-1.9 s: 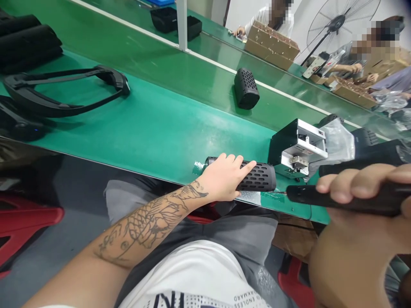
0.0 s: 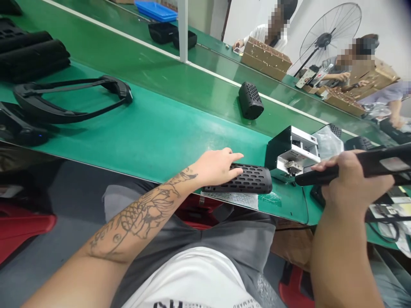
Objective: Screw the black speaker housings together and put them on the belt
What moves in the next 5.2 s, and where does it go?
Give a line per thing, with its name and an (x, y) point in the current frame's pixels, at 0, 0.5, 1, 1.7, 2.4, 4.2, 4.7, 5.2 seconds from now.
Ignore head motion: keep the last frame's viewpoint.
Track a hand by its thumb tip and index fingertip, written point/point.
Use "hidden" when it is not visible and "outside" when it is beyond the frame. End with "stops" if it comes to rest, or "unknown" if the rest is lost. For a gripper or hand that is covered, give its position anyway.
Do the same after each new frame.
black electric screwdriver: (360, 167) (292, 178) (265, 172) (220, 179) (237, 191) hidden hidden (350, 211)
black perforated speaker housing: (238, 179) (229, 183) (225, 182) (223, 186) (225, 185) (233, 92) stops
black perforated speaker housing: (250, 100) (250, 100) (250, 100) (250, 100) (250, 100) (268, 102) (235, 137) (238, 176)
left hand: (243, 174)/(242, 158) (241, 172)/(236, 171) (237, 175)/(235, 174) (237, 172)/(235, 174) (241, 172)/(239, 171) (283, 108)/(277, 109) (208, 132)/(211, 136) (217, 169)/(219, 163)
right hand: (340, 157)/(343, 161) (259, 191)/(257, 175) (234, 183)/(238, 172) (202, 192)/(214, 178) (220, 206)/(222, 191) unknown

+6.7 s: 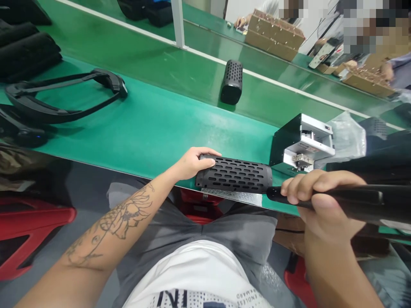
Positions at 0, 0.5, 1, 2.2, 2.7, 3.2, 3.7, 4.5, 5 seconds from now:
black electric screwdriver: (347, 200) (383, 162) (345, 217) (310, 202) (373, 165) (306, 226) (261, 185) (351, 182) (388, 159)
black perforated speaker housing: (233, 175) (240, 178) (240, 178) (241, 178) (241, 177) (241, 178) (235, 178) (237, 176) (238, 184)
left hand: (216, 163)/(220, 159) (219, 164)/(223, 157) (217, 195)/(220, 155) (220, 194)/(220, 157) (219, 194)/(219, 158) (221, 196)/(221, 158) (225, 197)/(222, 157) (225, 200)/(214, 168) (239, 229)/(248, 230)
right hand: (318, 200)/(325, 197) (361, 143)/(365, 151) (376, 235)/(362, 205) (304, 209)/(303, 197) (358, 147)/(369, 153) (304, 244)/(303, 207) (219, 187)/(231, 180) (330, 163)/(330, 170) (355, 143)/(356, 150)

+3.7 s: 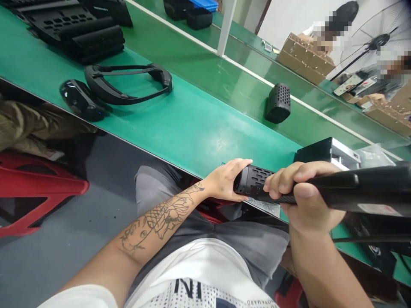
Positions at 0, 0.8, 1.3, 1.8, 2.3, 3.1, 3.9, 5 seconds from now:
black electric screwdriver: (344, 190) outside outside outside outside (396, 215) outside (382, 216)
black perforated speaker housing: (262, 184) (262, 182) (261, 190) (255, 176) (256, 177) (256, 179) (259, 185) (264, 185)
left hand: (248, 200)/(254, 161) (245, 203)/(242, 171) (257, 233)/(267, 236) (264, 196)/(277, 170) (265, 195)/(278, 168) (266, 198)/(278, 169) (270, 206)/(282, 177) (261, 204)/(276, 174)
right hand: (295, 186)/(298, 183) (402, 184)/(393, 191) (390, 174)/(389, 180) outside (386, 205)/(381, 201) (364, 214)/(363, 207) (401, 171)/(401, 181) (357, 212)/(352, 201)

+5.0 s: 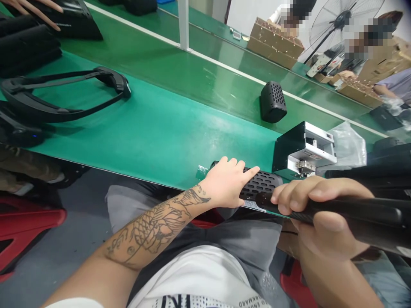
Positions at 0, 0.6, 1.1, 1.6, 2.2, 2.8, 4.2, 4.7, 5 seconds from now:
black electric screwdriver: (344, 216) (365, 211) (366, 222) outside outside (298, 199) hidden (330, 191) (323, 187)
black perforated speaker housing: (246, 182) (241, 188) (239, 188) (238, 184) (238, 182) (247, 180) (229, 137) (219, 101) (214, 80)
left hand: (245, 203)/(256, 169) (243, 202)/(254, 170) (240, 201)/(252, 171) (240, 200)/(251, 169) (216, 196)/(217, 151) (223, 202)/(224, 160) (216, 157)/(209, 122) unknown
right hand: (319, 215)/(314, 199) (311, 214)/(309, 201) (294, 231)/(299, 198) (382, 154)/(369, 165) outside (264, 203)/(263, 184) unknown

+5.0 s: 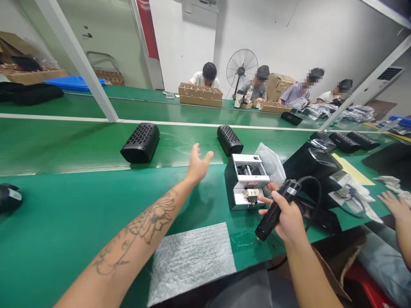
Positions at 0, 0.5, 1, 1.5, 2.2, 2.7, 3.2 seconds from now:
black electric screwdriver: (277, 210) (281, 216) (291, 225) (295, 230) (290, 229) (282, 222) (276, 219)
black and silver screw feeder: (247, 181) (250, 180) (254, 183) (256, 185) (254, 184) (248, 178) (245, 179)
left hand: (213, 152)/(200, 140) (239, 169)/(239, 161) (243, 175)/(241, 161) (244, 176)/(241, 160) (244, 175)/(241, 160) (237, 166)/(235, 160) (227, 162)/(229, 159)
right hand: (271, 191)/(270, 187) (276, 195)/(269, 187) (286, 214)/(278, 200) (292, 221)/(281, 206) (288, 217)/(280, 201) (278, 206)/(270, 193) (272, 203)/(266, 190)

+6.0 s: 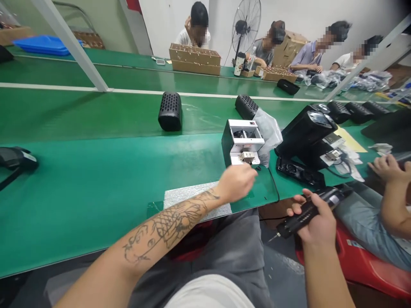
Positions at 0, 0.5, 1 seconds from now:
black electric screwdriver: (308, 212) (325, 211) (292, 203)
left hand: (250, 176)/(250, 171) (267, 200)/(266, 200) (245, 135)/(246, 137)
right hand: (308, 193)/(302, 192) (336, 194)/(320, 189) (297, 191)/(283, 182)

